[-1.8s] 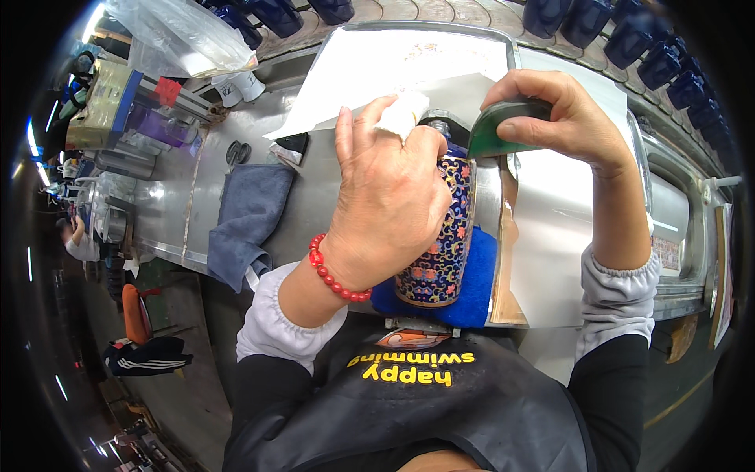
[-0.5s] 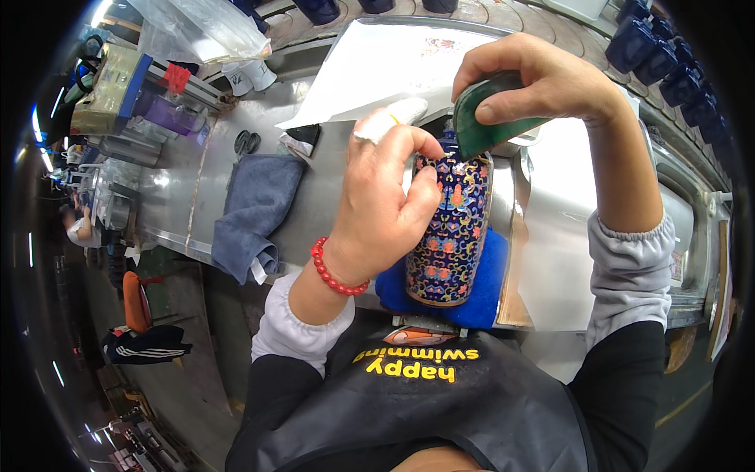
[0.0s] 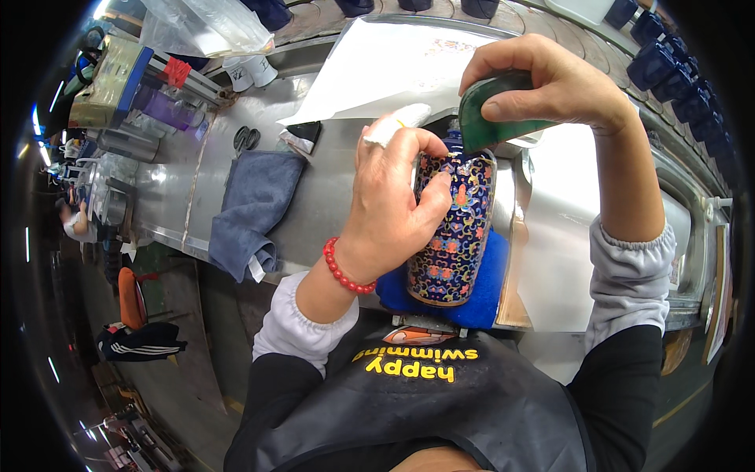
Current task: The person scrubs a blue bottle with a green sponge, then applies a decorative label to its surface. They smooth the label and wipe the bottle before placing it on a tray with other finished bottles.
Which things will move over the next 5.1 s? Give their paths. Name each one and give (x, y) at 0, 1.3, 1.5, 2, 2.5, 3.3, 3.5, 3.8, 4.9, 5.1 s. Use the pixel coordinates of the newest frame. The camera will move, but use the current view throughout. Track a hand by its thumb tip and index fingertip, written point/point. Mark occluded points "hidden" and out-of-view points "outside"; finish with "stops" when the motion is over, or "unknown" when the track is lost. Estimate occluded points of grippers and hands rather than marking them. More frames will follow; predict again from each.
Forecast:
green scraper sponge: (497, 113) (499, 114) (499, 113) (495, 112) (497, 115) (501, 117) (505, 117) (508, 116) (516, 143) (510, 142)
right hand: (484, 121)/(469, 100) (491, 126)/(476, 99) (490, 125)/(472, 102) (487, 121)/(469, 99) (477, 122)/(465, 101) (487, 118)/(472, 95) (491, 118)/(475, 95) (495, 119)/(484, 92) (514, 157)/(503, 131) (509, 153)/(498, 126)

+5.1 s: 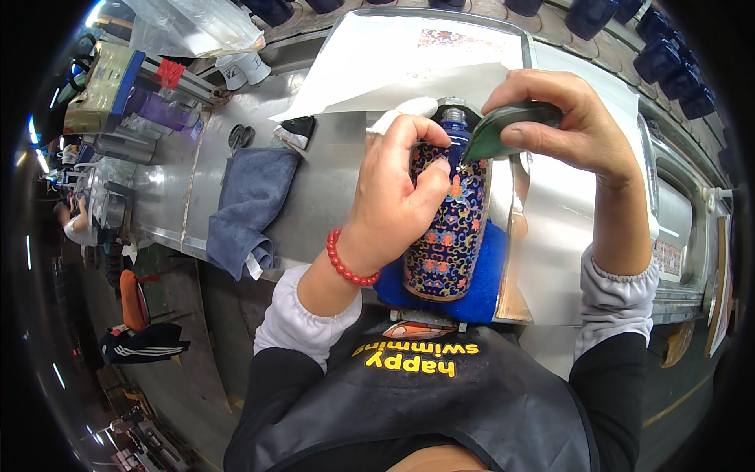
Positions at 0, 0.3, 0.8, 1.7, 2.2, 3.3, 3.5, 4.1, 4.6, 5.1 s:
green scraper sponge: (505, 130) (507, 130) (509, 128) (507, 129) (512, 133) (511, 134) (522, 136) (523, 164) (511, 156) (529, 149)
left hand: (440, 168)/(440, 145) (439, 179)/(440, 157) (444, 198)/(449, 175) (450, 201)/(454, 175) (446, 203)/(458, 177) (443, 198)/(453, 166) (448, 192)/(449, 165) (451, 174)/(445, 159) (438, 171)/(429, 162) (460, 166)/(433, 133)
right hand: (504, 141)/(492, 114) (502, 143)/(491, 117) (509, 138)/(496, 112) (502, 141)/(491, 115) (507, 145)/(496, 120) (512, 148)/(501, 126) (525, 141)/(514, 119) (527, 146)/(517, 133) (514, 136)/(502, 123) (535, 130)/(529, 110)

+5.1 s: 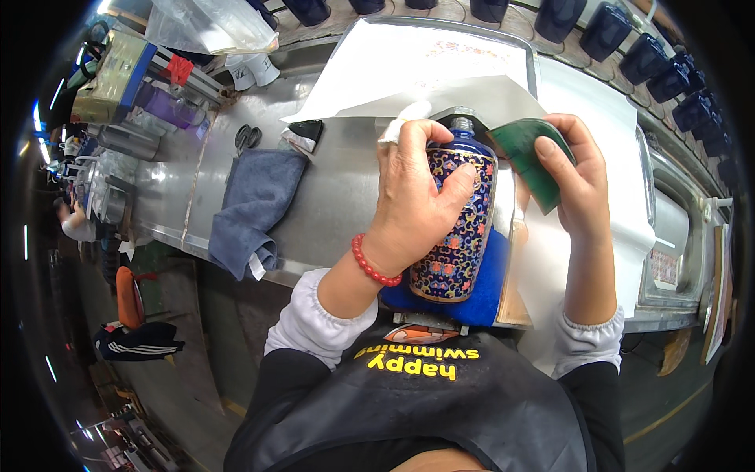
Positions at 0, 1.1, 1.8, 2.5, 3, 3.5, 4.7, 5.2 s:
green scraper sponge: (532, 158) hidden (502, 175) (503, 179) (504, 182) (504, 178) (501, 199) (501, 206)
left hand: (467, 173)/(442, 140) (446, 167)/(438, 144) (465, 209)/(454, 143) (462, 225)/(450, 147) (460, 235)/(451, 153) (465, 249)/(449, 150) (454, 199)/(445, 130) (463, 262)/(445, 157)
right hand: (538, 140)/(533, 121) (504, 207)/(473, 160) (504, 209)/(477, 161) (503, 209)/(474, 160) (500, 213)/(470, 165) (506, 213)/(480, 157) (470, 233)/(468, 184) (468, 238)/(468, 189)

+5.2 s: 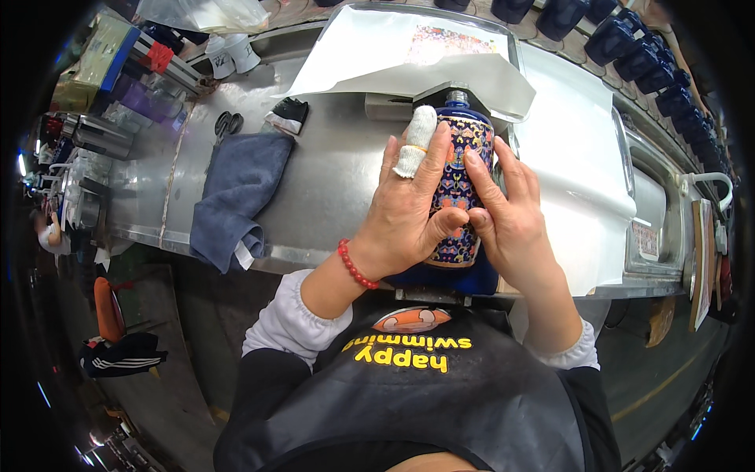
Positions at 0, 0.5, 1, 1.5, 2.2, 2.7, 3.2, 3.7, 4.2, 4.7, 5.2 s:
green scraper sponge: (498, 173) (496, 175) (521, 186) (496, 241) (501, 196) (495, 249) (482, 266) (504, 234) (492, 212) (497, 227) (508, 222)
left hand: (469, 227)/(442, 129) (470, 252)/(434, 142) (468, 194)/(420, 126) (435, 220)/(393, 137) (439, 256)/(411, 191) (423, 242)/(395, 176) (441, 272)/(402, 185) (445, 277)/(449, 246) (429, 274)/(447, 258) (453, 312)/(460, 254) (458, 204)/(475, 143)
right hand: (467, 207)/(466, 158) (467, 210)/(471, 158) (504, 195)/(522, 154) (489, 251)/(487, 233) (491, 203)/(486, 178) (490, 262)/(483, 244) (486, 277)/(477, 250) (504, 241)/(503, 228) (494, 211)/(497, 201) (499, 221)/(496, 213) (510, 213)/(505, 203)

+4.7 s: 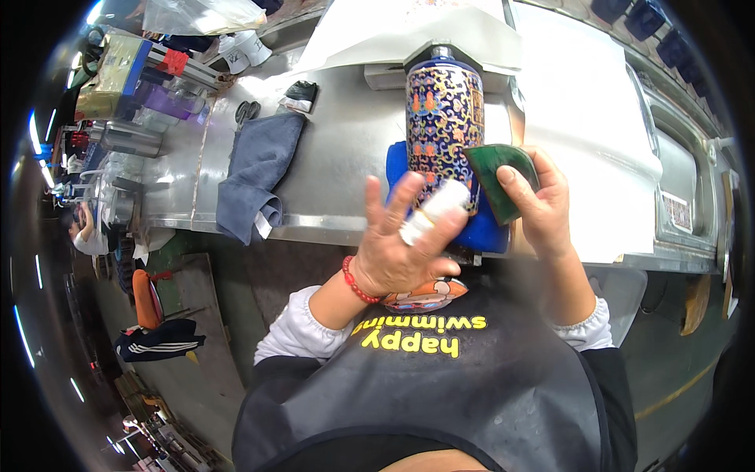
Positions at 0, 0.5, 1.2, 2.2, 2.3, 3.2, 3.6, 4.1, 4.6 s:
green scraper sponge: (501, 179) (515, 175) (488, 172) (548, 100) (550, 97) (566, 151) (559, 181) (473, 229) (507, 196)
left hand: (459, 270)/(462, 206) (447, 150)/(463, 92) (460, 260)/(466, 226) (475, 208)/(429, 126) (470, 206)/(430, 125) outside outside (306, 441)/(337, 445) (447, 244)/(441, 203)
right hand: (502, 172)/(500, 165) (516, 164)/(510, 156) (490, 164)/(482, 137) (550, 87)/(548, 73) (556, 87)/(553, 72) (582, 144)/(573, 115) (572, 179)/(568, 149) (490, 225)/(471, 222) (502, 201)/(500, 180)

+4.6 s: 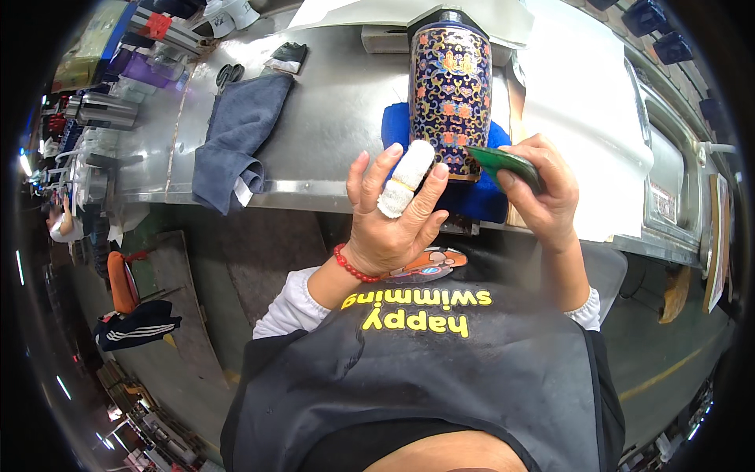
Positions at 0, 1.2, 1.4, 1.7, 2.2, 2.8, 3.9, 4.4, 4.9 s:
green scraper sponge: (507, 168) (504, 78) (480, 128) (481, 136) (485, 188) (494, 83) (487, 142) (530, 88) (499, 182)
left hand: (441, 214)/(439, 170) (456, 183)/(424, 100) (453, 181)/(411, 92) (453, 185)/(417, 88) (449, 183)/(412, 85) (451, 188)/(417, 87) (437, 229)/(451, 176) (397, 29)/(415, 30) (430, 21)/(447, 34)
right hand: (501, 173)/(502, 151) (502, 105)/(493, 74) (482, 132)/(464, 112) (491, 141)/(477, 117) (496, 197)/(482, 172) (491, 89)/(484, 65) (496, 150)/(489, 127) (520, 128)/(526, 72) (472, 192)/(504, 136)

